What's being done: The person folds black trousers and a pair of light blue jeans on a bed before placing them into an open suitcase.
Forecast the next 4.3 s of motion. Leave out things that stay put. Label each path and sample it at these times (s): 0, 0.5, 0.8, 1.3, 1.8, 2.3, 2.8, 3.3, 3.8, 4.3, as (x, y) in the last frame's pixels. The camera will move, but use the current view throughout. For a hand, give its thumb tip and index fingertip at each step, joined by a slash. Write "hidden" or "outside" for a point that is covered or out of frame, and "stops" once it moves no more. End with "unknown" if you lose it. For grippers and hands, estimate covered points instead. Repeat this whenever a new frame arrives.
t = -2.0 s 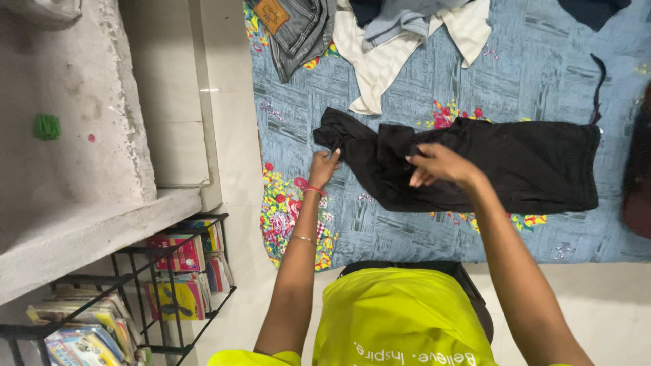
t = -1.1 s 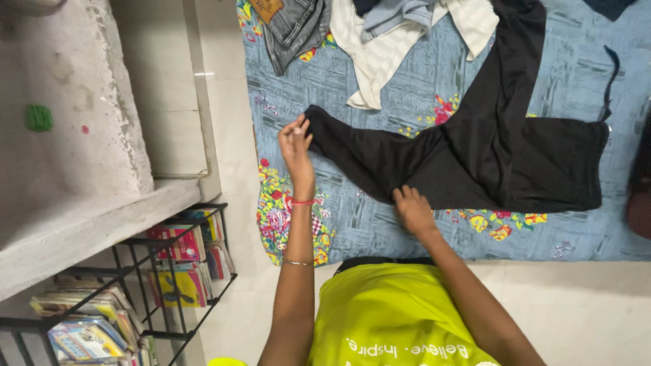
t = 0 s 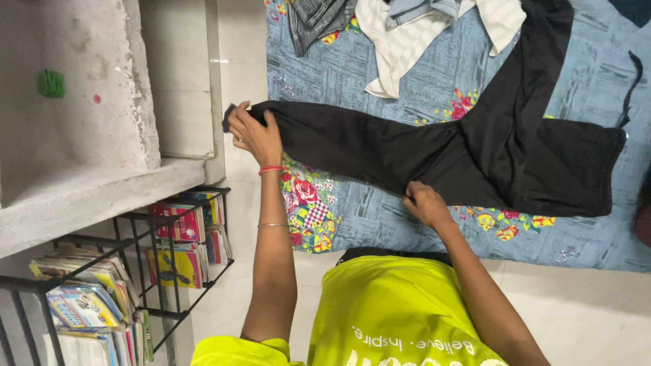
black trousers: (458, 163) (456, 162) (461, 157) (462, 157) (469, 154) (452, 156) (454, 154) (451, 149) (447, 153) (472, 158)
left hand: (264, 113)/(248, 110) (317, 154)/(318, 163) (288, 168)/(283, 170) (297, 163)/(294, 160) (350, 156)/(343, 148) (331, 127)/(334, 118) (407, 156)/(404, 151) (448, 144)/(435, 130) (431, 151)/(422, 149) (453, 176)/(445, 174)
right hand: (405, 201)/(410, 196) (391, 206)/(399, 202) (399, 201)/(407, 192) (416, 201)/(421, 197) (503, 148)/(528, 137) (468, 156)/(472, 150) (481, 185)/(488, 182) (553, 193)/(568, 202) (574, 199)/(585, 196) (587, 196)/(593, 189)

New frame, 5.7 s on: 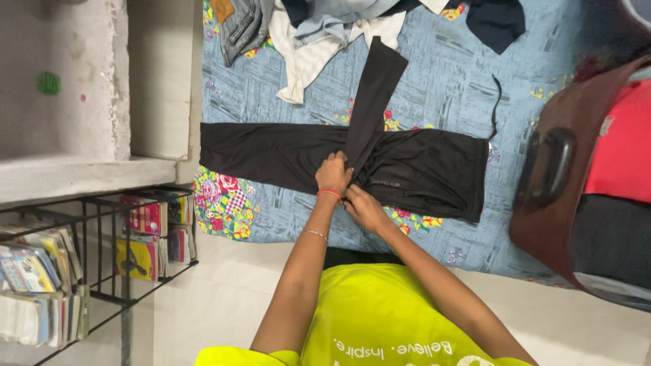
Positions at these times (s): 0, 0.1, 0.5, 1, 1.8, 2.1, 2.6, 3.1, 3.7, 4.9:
black trousers: (358, 160) (358, 160) (346, 165) (343, 164) (331, 163) (320, 164) (314, 164) (297, 160) (299, 161) (301, 152)
left hand: (352, 170)/(344, 160) (348, 164)/(342, 159) (276, 173)/(276, 179) (303, 161)/(301, 149) (218, 130)/(207, 120) (191, 154)/(183, 152) (201, 149)/(200, 156) (147, 157)/(147, 157) (155, 167)/(160, 162) (212, 130)/(208, 126)
right hand: (345, 203)/(344, 194) (348, 203)/(347, 196) (371, 199)/(374, 178) (374, 191)/(376, 176) (361, 190)/(367, 178) (338, 185)/(349, 177) (267, 163)/(267, 152) (268, 152)/(272, 140) (261, 134)/(265, 129) (316, 118)/(323, 115)

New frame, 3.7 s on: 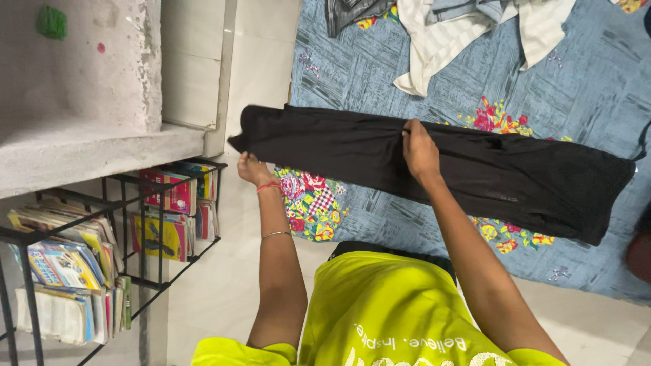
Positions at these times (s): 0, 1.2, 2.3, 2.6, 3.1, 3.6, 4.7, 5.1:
black trousers: (442, 168) (456, 161) (473, 157) (473, 155) (475, 151) (474, 156) (464, 170) (461, 168)
left hand: (244, 152)/(247, 145) (334, 119)/(330, 113) (361, 130)/(349, 126) (348, 108)/(344, 105) (336, 110)/(339, 105) (389, 163)/(386, 151) (391, 190)/(398, 177) (393, 188)/(374, 190)
right hand: (405, 133)/(409, 126) (478, 120)/(489, 118) (515, 118)/(521, 110) (526, 105)/(524, 104) (514, 117)/(518, 115) (477, 158)/(482, 156) (516, 230)/(531, 207) (588, 228)/(581, 237)

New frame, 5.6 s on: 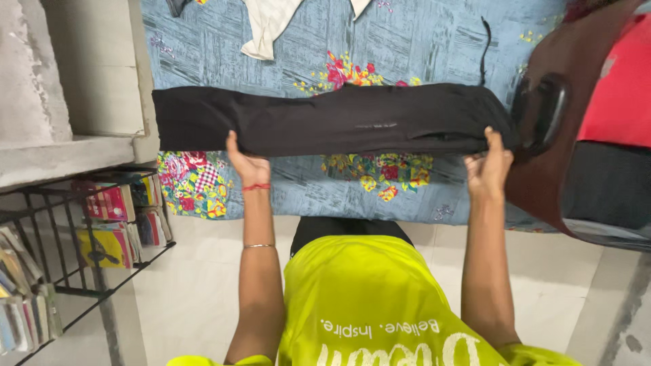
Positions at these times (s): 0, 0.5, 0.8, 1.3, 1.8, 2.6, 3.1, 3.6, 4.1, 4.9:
black trousers: (336, 122) (367, 81) (337, 113) (334, 124) (331, 126) (277, 127) (246, 125) (239, 126) (320, 115) (381, 111)
left hand: (230, 133)/(238, 124) (215, 95)/(222, 87) (265, 143)/(258, 153) (272, 160)/(269, 161) (261, 158)/(261, 160) (169, 144)/(190, 140) (107, 128)/(124, 118) (54, 93)/(53, 79) (250, 152)/(250, 136) (287, 145)/(286, 119)
right hand: (491, 130)/(488, 134) (547, 84)/(541, 76) (486, 136)/(480, 143) (475, 151)/(491, 160) (402, 162)/(419, 137) (218, 168)/(206, 143) (218, 171)/(208, 150) (210, 158)/(219, 145) (280, 113)/(288, 120) (435, 123)/(435, 117)

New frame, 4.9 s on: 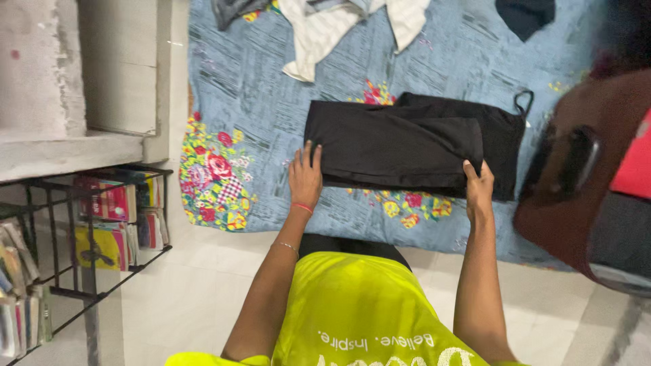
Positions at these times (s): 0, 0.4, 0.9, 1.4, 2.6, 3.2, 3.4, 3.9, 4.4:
black trousers: (412, 145) (423, 150) (426, 151) (421, 150) (422, 150) (432, 150) (436, 148) (428, 152) (426, 142)
left hand: (314, 170)/(316, 145) (324, 178)/(314, 155) (331, 189)/(324, 170) (331, 181)/(328, 168) (369, 187)/(367, 181) (350, 192)/(349, 180) (342, 190)/(345, 179) (346, 168)/(347, 156) (347, 119)/(346, 104)
right hand: (464, 161)/(464, 154) (495, 152)/(491, 145) (495, 177)/(501, 177) (491, 142)/(501, 145) (486, 186)/(494, 192) (504, 144)/(510, 142) (529, 137)/(539, 135) (500, 165)/(511, 166) (503, 126)/(510, 128)

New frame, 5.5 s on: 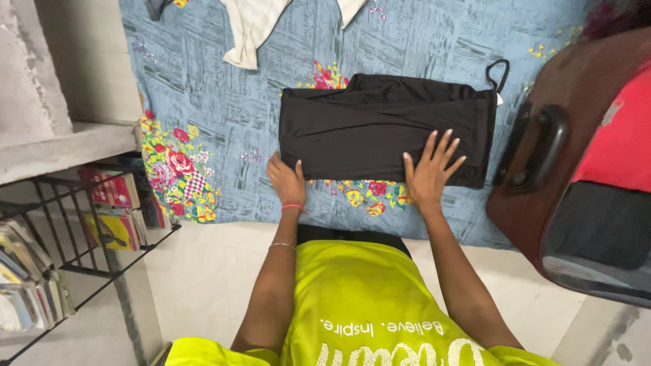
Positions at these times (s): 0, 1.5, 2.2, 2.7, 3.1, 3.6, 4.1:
black trousers: (387, 132) (419, 129) (420, 124) (386, 132) (390, 132) (393, 163) (512, 219)
left hand: (301, 163)/(277, 153) (448, 189)/(456, 153) (390, 154)/(366, 133) (340, 152)/(333, 139) (345, 148)/(343, 149) (338, 147)/(342, 139) (442, 195)/(450, 170)
right hand: (405, 155)/(438, 134) (464, 124)/(468, 112) (439, 137)/(479, 131) (413, 163)/(413, 167) (407, 163)/(415, 153) (444, 182)/(438, 167) (571, 268)/(570, 237)

